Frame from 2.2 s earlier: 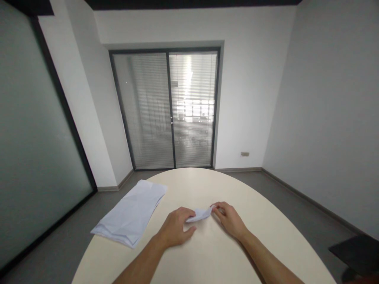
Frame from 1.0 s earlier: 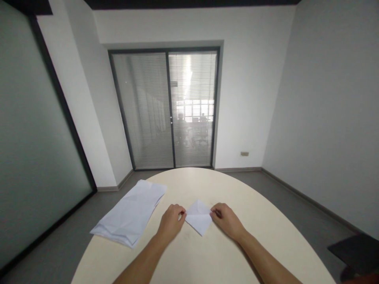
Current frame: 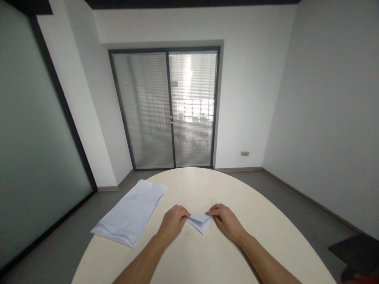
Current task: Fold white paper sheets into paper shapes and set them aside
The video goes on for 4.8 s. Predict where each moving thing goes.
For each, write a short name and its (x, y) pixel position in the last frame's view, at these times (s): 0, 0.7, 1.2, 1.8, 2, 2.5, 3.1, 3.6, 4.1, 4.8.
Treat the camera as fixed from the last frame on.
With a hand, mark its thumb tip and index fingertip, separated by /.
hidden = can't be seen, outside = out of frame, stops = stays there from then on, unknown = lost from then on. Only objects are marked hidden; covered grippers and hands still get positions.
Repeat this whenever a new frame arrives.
left hand: (184, 217)/(191, 218) (185, 220)/(192, 221) (193, 226)/(196, 220) (194, 227)/(198, 222) (194, 227)/(198, 225) (193, 224)/(198, 223) (192, 224)/(196, 224) (191, 223)/(196, 222) (189, 222)/(192, 218) (186, 219)/(191, 221)
right hand: (214, 215)/(204, 214) (206, 226)/(197, 219) (203, 235)/(196, 222) (203, 240)/(194, 221) (203, 240)/(195, 221) (203, 239)/(195, 223) (206, 223)/(201, 225) (208, 218)/(206, 221) (207, 223)/(204, 218) (203, 230)/(207, 221)

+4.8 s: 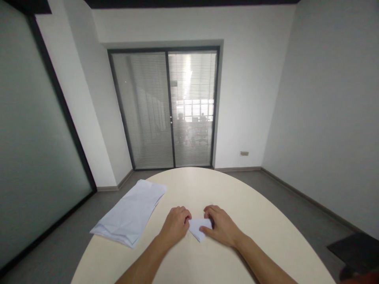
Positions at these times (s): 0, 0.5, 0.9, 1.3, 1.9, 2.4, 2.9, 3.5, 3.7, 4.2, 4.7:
folded white paper boat: (198, 226) (199, 227) (200, 209) (198, 209) (195, 210) (198, 219) (198, 216) (198, 219) stops
left hand: (186, 219)/(191, 221) (186, 219)/(191, 221) (188, 212)/(191, 202) (193, 216)/(195, 202) (192, 218)/(186, 194) (198, 225)/(200, 208) (198, 225)/(197, 203) (189, 217)/(195, 205) (188, 218)/(197, 209) (191, 224)/(201, 214) (198, 229)/(199, 216)
right hand: (203, 229)/(206, 221) (207, 222)/(208, 221) (208, 208)/(211, 211) (206, 215)/(203, 212) (205, 224)/(200, 219) (201, 223)/(199, 204) (201, 222)/(198, 208) (206, 216)/(199, 208) (207, 215)/(200, 210) (209, 216)/(201, 214) (203, 230)/(197, 213)

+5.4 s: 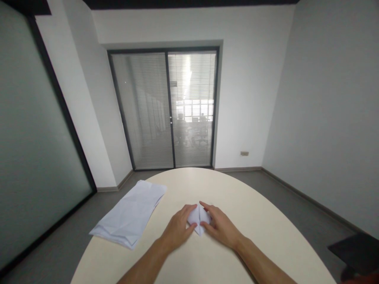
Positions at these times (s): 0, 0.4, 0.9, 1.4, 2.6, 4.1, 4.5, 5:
folded white paper boat: (199, 219) (199, 219) (199, 222) (199, 218) (200, 222) (202, 240) (203, 231) (201, 221)
left hand: (194, 224)/(197, 206) (194, 218)/(197, 220) (194, 218)/(199, 219) (195, 227)/(196, 215) (196, 224)/(196, 224) (196, 224)/(197, 229) (196, 226)/(200, 216) (197, 220)/(200, 216)
right hand: (204, 223)/(200, 203) (204, 218)/(199, 217) (204, 217)/(199, 218) (204, 225)/(201, 216) (205, 214)/(200, 213) (203, 223)/(202, 224) (203, 214)/(200, 215) (206, 214)/(202, 214)

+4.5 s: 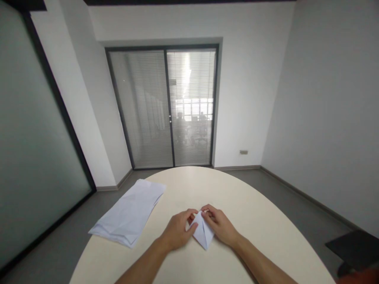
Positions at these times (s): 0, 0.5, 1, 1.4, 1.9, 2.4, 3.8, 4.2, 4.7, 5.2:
folded white paper boat: (202, 230) (200, 220) (200, 218) (200, 219) (201, 218) (198, 214) (194, 213) (194, 214) (199, 218) (195, 216)
left hand: (195, 225)/(199, 215) (196, 219)/(199, 215) (193, 215)/(198, 213) (193, 215)/(195, 217) (190, 212)/(193, 215) (185, 207)/(187, 208) (190, 212)/(183, 203) (189, 209)/(181, 195) (192, 219)/(199, 216) (193, 226)/(197, 211)
right hand: (202, 213)/(199, 214) (204, 213)/(201, 213) (204, 212)/(201, 213) (203, 213)/(201, 214) (207, 208)/(205, 211) (208, 208)/(203, 207) (202, 219)/(199, 212) (202, 215)/(199, 215) (204, 214)/(201, 212) (200, 229)/(191, 213)

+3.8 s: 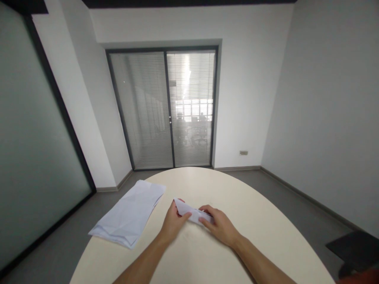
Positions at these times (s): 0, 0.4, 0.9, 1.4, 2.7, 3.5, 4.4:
folded white paper boat: (194, 214) (194, 215) (198, 219) (195, 216) (195, 215) (195, 213) (225, 194)
left hand: (190, 213)/(183, 204) (189, 210)/(181, 196) (192, 220)/(199, 217) (193, 227)/(197, 212) (194, 223)/(200, 221) (189, 217)/(192, 213) (188, 219)/(189, 209)
right hand: (201, 220)/(199, 212) (202, 216)/(199, 216) (204, 215)/(201, 213) (200, 230)/(191, 214) (204, 224)/(197, 225) (205, 223)/(198, 222) (235, 204)/(229, 199)

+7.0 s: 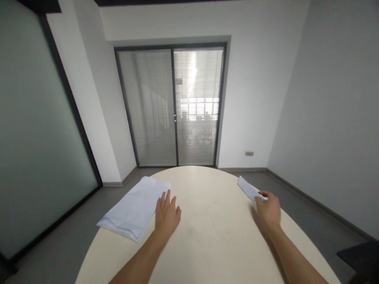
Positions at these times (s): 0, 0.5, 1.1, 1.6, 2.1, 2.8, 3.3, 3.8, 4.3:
creased white paper sheet: (136, 207) (135, 207) (186, 207) (194, 212) (201, 217) stops
left hand: (177, 208)/(176, 198) (169, 205)/(164, 194) (201, 233)/(213, 217) (196, 223)/(192, 208) (203, 233)/(204, 213) (195, 212)/(190, 201) (192, 207)/(187, 197) (194, 209)/(191, 198) (194, 208)/(192, 198)
right hand: (259, 197)/(259, 193) (224, 209)/(221, 205) (225, 203)/(223, 198) (215, 204)/(211, 197) (193, 226)/(190, 210) (196, 210)/(204, 199) (199, 204)/(203, 194) (206, 202)/(210, 194) (196, 205)/(197, 196)

